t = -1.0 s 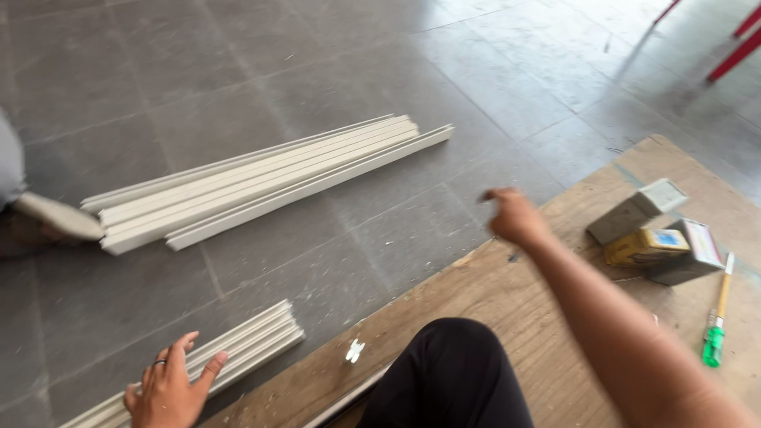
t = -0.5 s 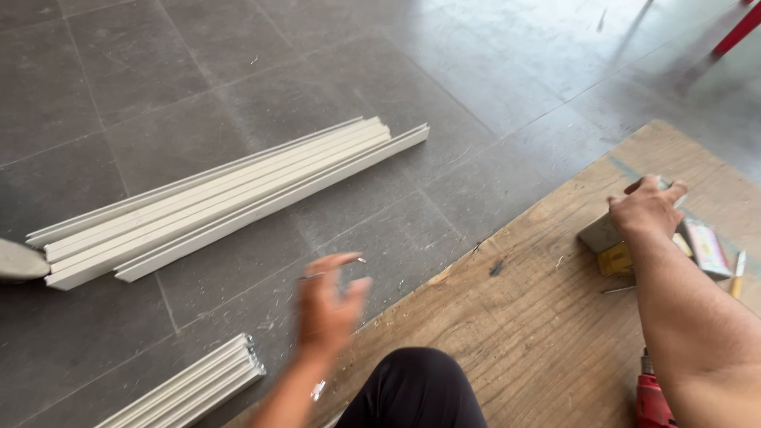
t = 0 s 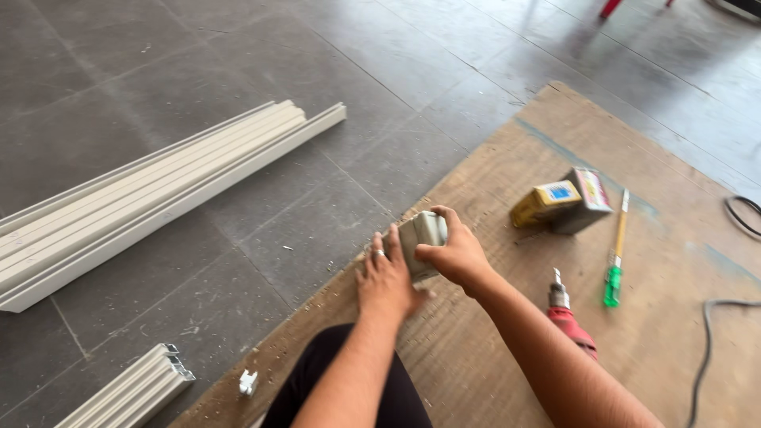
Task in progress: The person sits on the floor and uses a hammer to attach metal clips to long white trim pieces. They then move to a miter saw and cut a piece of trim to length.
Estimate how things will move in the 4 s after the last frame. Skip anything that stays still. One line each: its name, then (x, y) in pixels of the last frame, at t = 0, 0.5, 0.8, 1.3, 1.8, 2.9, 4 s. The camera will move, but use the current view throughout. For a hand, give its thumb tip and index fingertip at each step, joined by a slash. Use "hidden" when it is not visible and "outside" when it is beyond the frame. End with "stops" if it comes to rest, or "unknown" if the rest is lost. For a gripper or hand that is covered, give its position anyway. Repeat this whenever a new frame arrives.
grey plastic box: (408, 248) (440, 278) (470, 268) (482, 287) (474, 264) (579, 266) (587, 283)
grey plastic box lid: (433, 229) (516, 270) (535, 334) stops
left hand: (433, 293)/(389, 223) (416, 307)/(423, 245) (465, 312)/(437, 241) (482, 305)/(449, 257) (466, 276)/(430, 219) (437, 290)/(421, 270) (426, 268)/(419, 255)
right hand: (423, 253)/(437, 208) (511, 297)/(508, 256) (472, 314)/(468, 281) (499, 272)/(455, 277) (506, 261)/(461, 249) (597, 283)/(567, 235) (500, 279)/(498, 269)

